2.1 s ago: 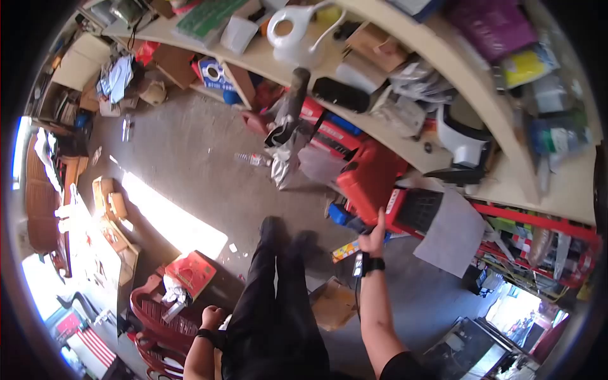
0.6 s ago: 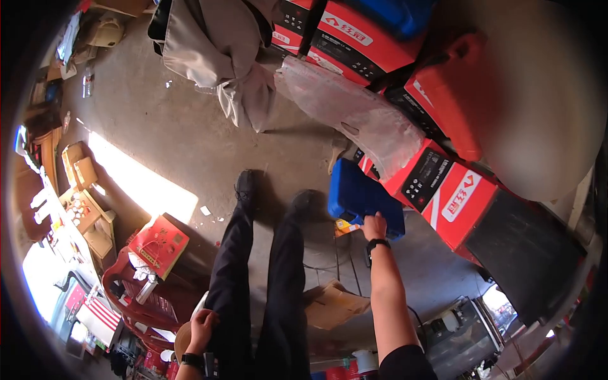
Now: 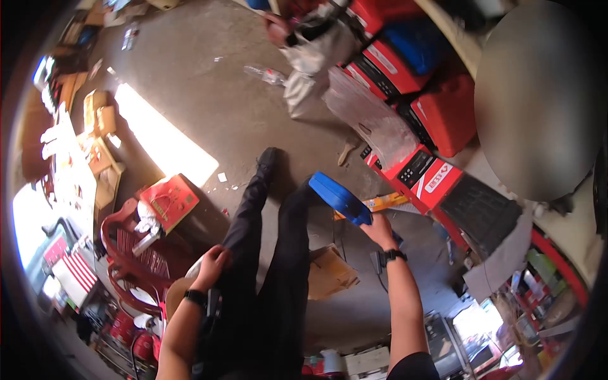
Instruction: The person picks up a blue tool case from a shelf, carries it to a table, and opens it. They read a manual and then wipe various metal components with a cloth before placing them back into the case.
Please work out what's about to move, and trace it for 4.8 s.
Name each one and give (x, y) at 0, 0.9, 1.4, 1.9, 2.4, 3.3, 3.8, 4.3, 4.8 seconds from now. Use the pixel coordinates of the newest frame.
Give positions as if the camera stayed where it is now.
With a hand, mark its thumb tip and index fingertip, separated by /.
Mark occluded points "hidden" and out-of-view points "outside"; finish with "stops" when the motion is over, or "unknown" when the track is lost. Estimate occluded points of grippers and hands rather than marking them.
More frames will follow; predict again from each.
blue plastic tool case: (339, 199) hidden outside hidden hidden outside hidden (544, 354) hidden
left hand: (228, 252)/(230, 256) outside/(268, 341) outside/(396, 369) outside outside outside/(482, 366) unknown

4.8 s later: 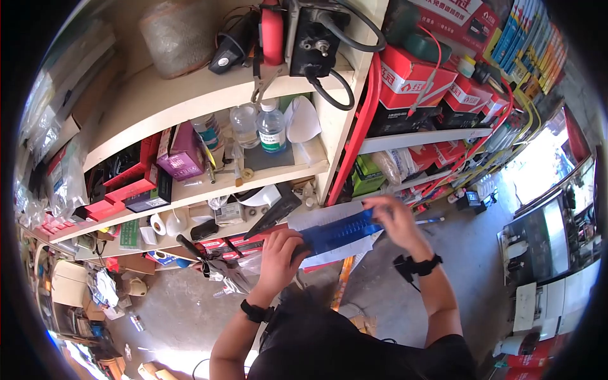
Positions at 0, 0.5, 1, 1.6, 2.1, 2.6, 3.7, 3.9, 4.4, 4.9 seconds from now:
blue plastic tool case: (340, 233) (346, 230) (345, 229) (342, 228) (352, 239) (328, 262) (324, 253) (325, 255) (306, 259) (304, 262)
dark gray cloth: hidden hidden hidden (349, 258) (367, 278) hidden hidden hidden hidden hidden
left hand: (305, 253)/(300, 243) (305, 254)/(301, 243) (307, 258)/(301, 243) (311, 260)/(308, 241) (291, 253)/(316, 252) (302, 268)/(328, 265) (309, 292)/(314, 286) (308, 291)/(313, 287) (309, 291)/(314, 285) (308, 292)/(310, 279)
right hand: (370, 221)/(370, 201) (393, 227)/(394, 208) (365, 239)/(364, 227) (363, 224)/(352, 226) (346, 258)/(350, 265) (334, 309)/(346, 307) (315, 287)/(325, 281) (325, 273)/(333, 267) (330, 262)/(336, 254) (332, 261)/(336, 254)

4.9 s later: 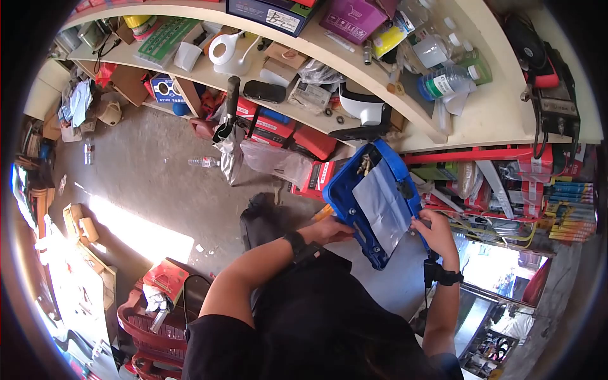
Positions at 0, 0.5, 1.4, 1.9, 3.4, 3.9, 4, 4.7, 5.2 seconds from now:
blue plastic tool case: (374, 202) (375, 202) (377, 211) (301, 241) hidden hidden hidden hidden outside
left hand: (354, 231)/(358, 219) (356, 229)/(359, 224) (358, 220)/(360, 215) (261, 287)/(272, 265) unknown
right hand: (414, 223)/(416, 218) (414, 227)/(416, 217) (412, 221)/(395, 215) (328, 224)/(308, 211) unknown

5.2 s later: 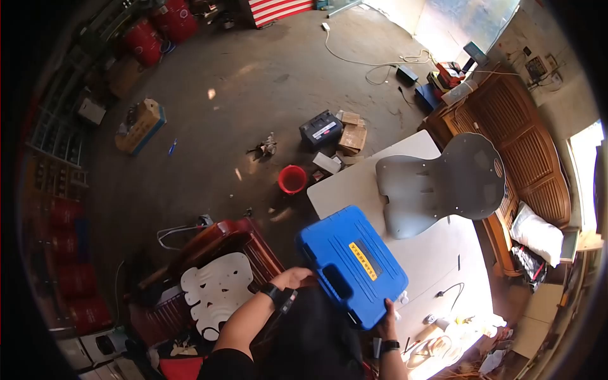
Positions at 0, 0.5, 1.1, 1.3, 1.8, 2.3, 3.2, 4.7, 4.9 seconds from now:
blue plastic tool case: (352, 264) (345, 236) (348, 238) (348, 242) (351, 242) (348, 237) (358, 232) (363, 226) (363, 226)
white paper manual: hidden hidden hidden hidden hidden hidden (332, 246) (348, 237) (386, 262)
dark gray cloth: hidden hidden (329, 238) (325, 243) (318, 249) (310, 255) hidden hidden hidden
left hand: (313, 274)/(319, 275) (320, 236)/(323, 237) (324, 241)/(327, 245) (317, 243)/(319, 245) (324, 245)/(327, 249) (318, 252)/(323, 257) (310, 235)/(321, 233) (327, 235)/(328, 229) (324, 222)/(325, 214)
right hand: (388, 299)/(380, 295) (365, 263)/(363, 262) (327, 237)/(332, 232) (324, 241)/(330, 238) (322, 241)/(327, 238) (310, 255)/(313, 252) (388, 238)/(388, 238) (353, 261)/(355, 258) (373, 282)/(375, 283)

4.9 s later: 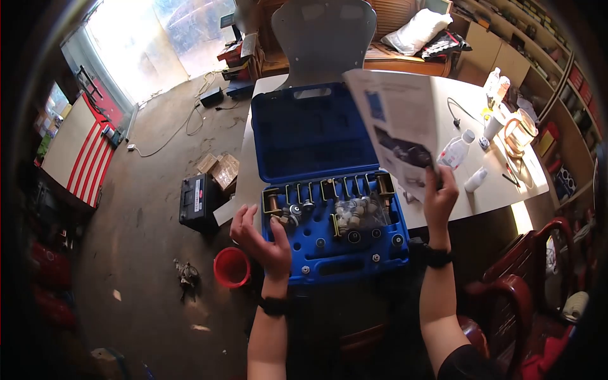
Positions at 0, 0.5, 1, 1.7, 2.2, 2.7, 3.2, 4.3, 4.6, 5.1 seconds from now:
blue plastic tool case: (326, 185) (326, 185) (326, 185) (326, 185) (326, 185) (326, 185) (326, 185) (326, 185) (324, 177) (336, 172)
white paper manual: (397, 128) (455, 142) (501, 177) (480, 185) hidden hidden hidden hidden hidden hidden
dark gray cloth: hidden hidden (465, 201) (445, 195) (372, 159) (354, 169) (315, 175) (250, 156) (358, 147) (349, 167)
left hand: (273, 220)/(256, 208) (279, 221)/(272, 212) (281, 224)/(274, 214) (277, 236)/(254, 220) (294, 240)/(263, 208) (294, 245)/(263, 209) (293, 245)/(261, 211) (286, 244)/(252, 211) (285, 243)/(255, 219) (304, 242)/(276, 216)
right hand: (430, 168)/(433, 168) (468, 167)/(470, 173) (497, 195)/(488, 192) (456, 189)/(455, 183) (378, 161)/(374, 154) (358, 171)/(357, 166) (317, 176)/(317, 172) (256, 151)/(258, 147) (364, 146)/(364, 141) (350, 169)/(352, 162)

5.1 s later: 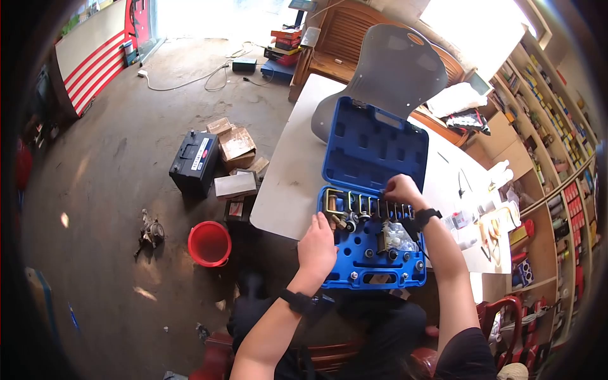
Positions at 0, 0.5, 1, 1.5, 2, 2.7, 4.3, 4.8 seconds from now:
dark gray cloth: (385, 195) (310, 166) (283, 174) (274, 262) (275, 158) (325, 253) hidden (299, 180)
left hand: (336, 248)/(318, 214) (341, 250)/(320, 219) (238, 200)/(229, 190) (209, 203)/(204, 194) (218, 197)/(213, 188) (239, 195)/(250, 187) unknown
right hand: (386, 197)/(388, 191) (304, 156)/(307, 151) (290, 181)/(286, 176) (277, 249)/(274, 249) (279, 163)/(279, 158) (343, 253)/(338, 246) unknown

